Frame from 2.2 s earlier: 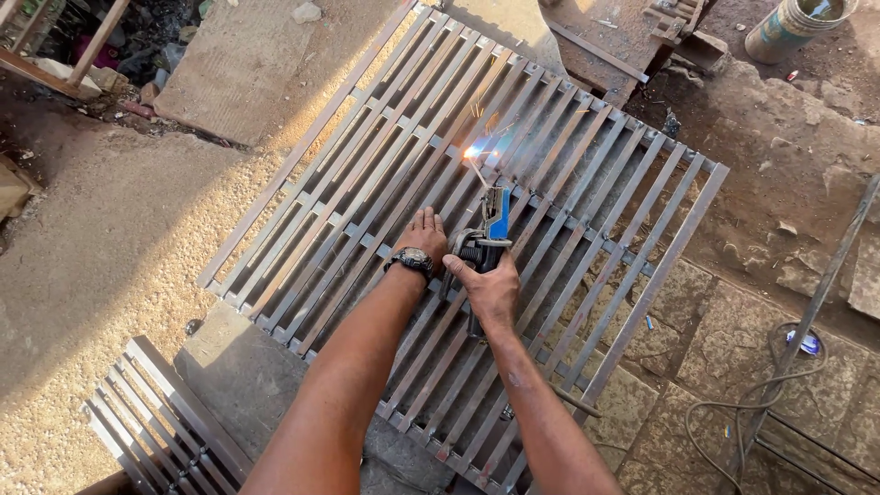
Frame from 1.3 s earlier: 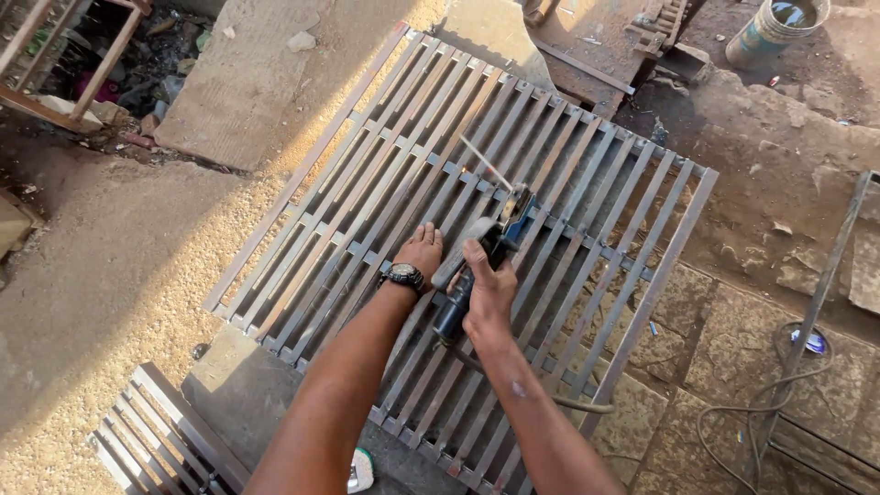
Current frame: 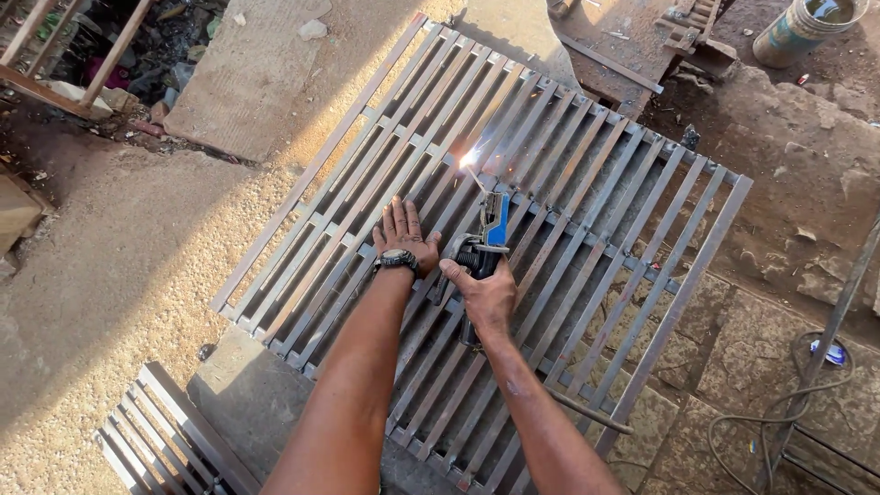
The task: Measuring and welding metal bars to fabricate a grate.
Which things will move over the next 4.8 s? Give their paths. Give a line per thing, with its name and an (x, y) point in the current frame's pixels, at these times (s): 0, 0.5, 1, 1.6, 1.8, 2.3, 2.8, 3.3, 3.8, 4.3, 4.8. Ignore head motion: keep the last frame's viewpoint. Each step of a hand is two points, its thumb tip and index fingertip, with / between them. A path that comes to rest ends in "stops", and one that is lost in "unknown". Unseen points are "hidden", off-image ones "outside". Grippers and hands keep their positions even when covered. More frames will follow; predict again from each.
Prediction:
blue and black welding electrode holder with rod: (490, 239) (491, 238) (489, 229) (477, 227) (476, 227) (475, 224) (477, 209) (469, 205) (466, 203) stops
right hand: (443, 265)/(473, 261) (445, 265)/(472, 262) (475, 221)/(482, 221) (437, 237)/(456, 240) (434, 236)/(454, 239) (434, 236)/(453, 240) (435, 222)/(456, 223) (429, 222)/(453, 221) (426, 218)/(446, 219) (425, 219)/(445, 219) (430, 216)/(447, 207)

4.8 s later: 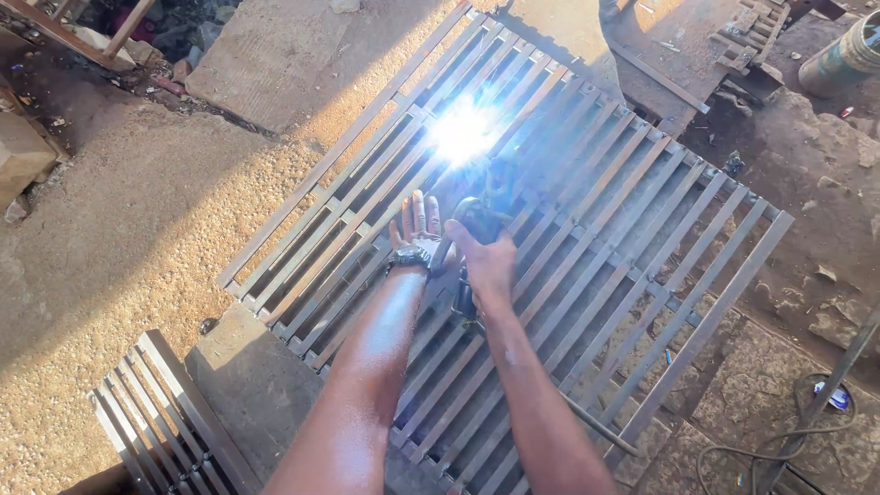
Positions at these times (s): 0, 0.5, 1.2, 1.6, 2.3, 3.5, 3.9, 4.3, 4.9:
blue and black welding electrode holder with rod: (487, 216) (478, 189) (462, 202) (459, 206) (459, 200) (446, 174) stops
left hand: (456, 232)/(430, 198) (460, 241)/(443, 204) (424, 186)/(376, 153) (425, 188)/(379, 154) (426, 187)/(380, 155) stops
right hand: (455, 224)/(473, 215) (463, 178)/(463, 182) (417, 219)/(444, 217) (412, 225)/(446, 222) (428, 229)/(460, 221) (405, 203)/(443, 190) stops

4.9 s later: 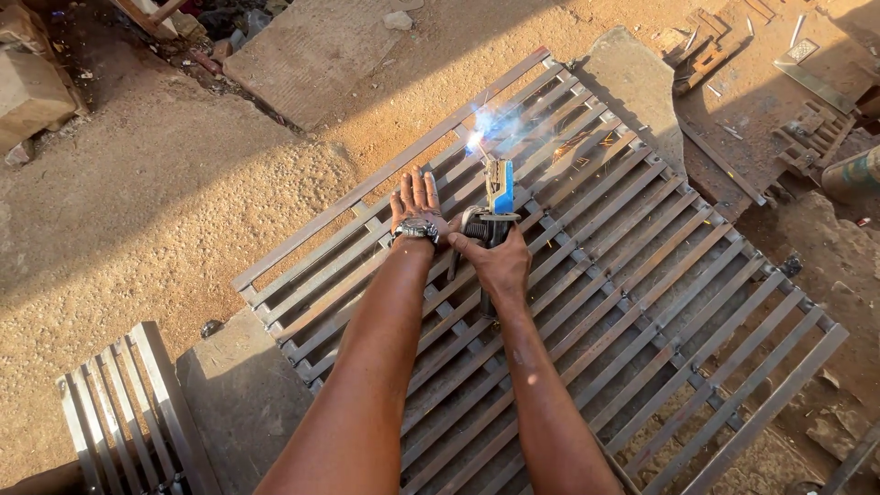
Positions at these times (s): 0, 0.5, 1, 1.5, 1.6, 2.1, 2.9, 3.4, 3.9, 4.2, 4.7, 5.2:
blue and black welding electrode holder with rod: (495, 214) (506, 231) (504, 229) (502, 229) (502, 229) (503, 228) (517, 240) (514, 242) (513, 242) (515, 243) (569, 340) outside
right hand: (450, 238)/(486, 228) (458, 247)/(490, 243) (457, 246)/(490, 239) (455, 246)/(489, 239) (455, 246)/(489, 239) (456, 244)/(490, 233) (467, 252)/(497, 245) (464, 257)/(498, 252) (462, 258)/(498, 252) (464, 258)/(499, 252) (571, 330)/(567, 320) outside

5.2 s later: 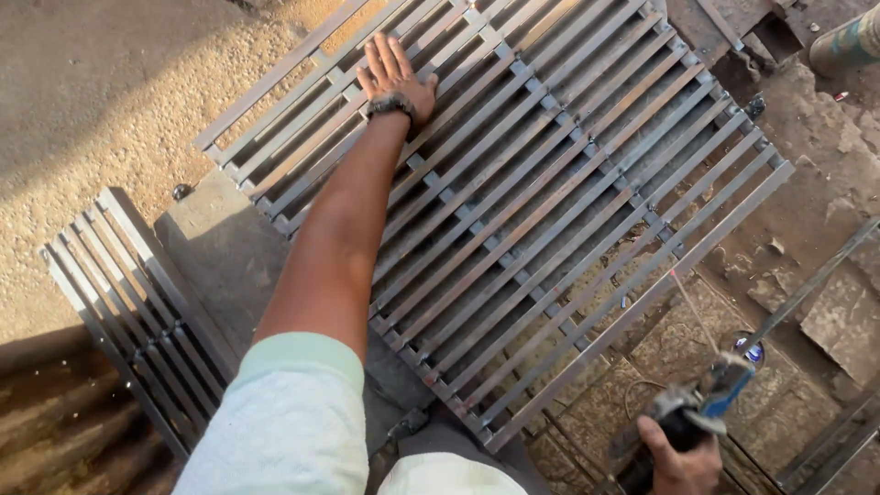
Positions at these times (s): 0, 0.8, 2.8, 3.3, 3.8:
blue and black welding electrode holder with rod: (690, 412) (711, 410) (761, 122) (734, 109) outside
left hand: (435, 77)/(392, 38) (464, 253)/(441, 230) unknown
right hand: (647, 419)/(676, 401) (680, 438)/(713, 419) (785, 163)/(750, 127) (751, 143)/(724, 119) (878, 81)/(875, 57)

